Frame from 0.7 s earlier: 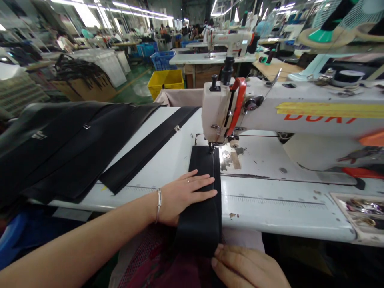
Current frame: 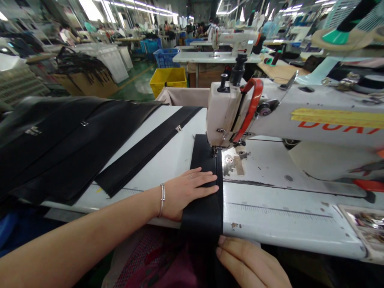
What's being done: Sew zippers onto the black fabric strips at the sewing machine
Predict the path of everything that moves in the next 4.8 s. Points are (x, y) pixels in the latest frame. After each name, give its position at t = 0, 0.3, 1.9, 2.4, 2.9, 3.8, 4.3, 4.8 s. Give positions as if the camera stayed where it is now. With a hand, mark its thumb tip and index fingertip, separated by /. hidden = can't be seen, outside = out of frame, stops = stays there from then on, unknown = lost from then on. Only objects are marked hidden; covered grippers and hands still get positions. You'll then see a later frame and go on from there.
black fabric strip: (202, 216) (201, 207) hidden hidden hidden (204, 165) (204, 151) (202, 141)
black zipper with metal pulls: (221, 218) (220, 210) (219, 198) (220, 193) (220, 192) (220, 170) (220, 161) (219, 157)
small metal thread snips: hidden (230, 272) hidden hidden hidden (228, 250) (228, 239) (224, 208)
right hand: (231, 279)/(219, 254) (232, 267)/(218, 245) (233, 204)/(221, 195) (224, 169)/(229, 168) (225, 169)/(227, 164) (236, 232)/(217, 219) (226, 222)/(216, 213) (228, 201)/(216, 193)

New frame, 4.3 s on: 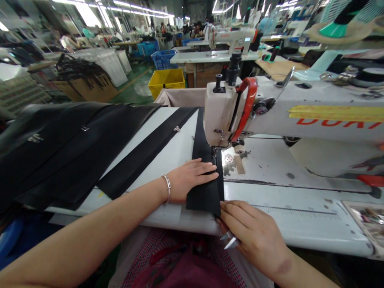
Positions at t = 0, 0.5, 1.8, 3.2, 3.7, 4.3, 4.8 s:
black fabric strip: (203, 152) (201, 142) (198, 139) (199, 127) stops
black strip with attached zipper: (151, 145) (151, 145) (151, 145) (227, 187) (231, 197) (238, 213) (241, 221)
black fabric strip: hidden hidden hidden hidden (103, 150) (175, 214) (193, 211)
small metal thread snips: (230, 240) (226, 208) hidden hidden hidden (230, 203) (234, 194)
left hand: (193, 197)/(219, 177) (208, 192)/(219, 178) (208, 169)/(214, 161) (169, 163)/(171, 164) (120, 150)/(116, 149) (162, 230)/(184, 217) (198, 184)/(212, 172)
right hand: (228, 222)/(218, 214) (230, 201)/(217, 194) (224, 166)/(218, 159) (228, 188)/(228, 172) unknown

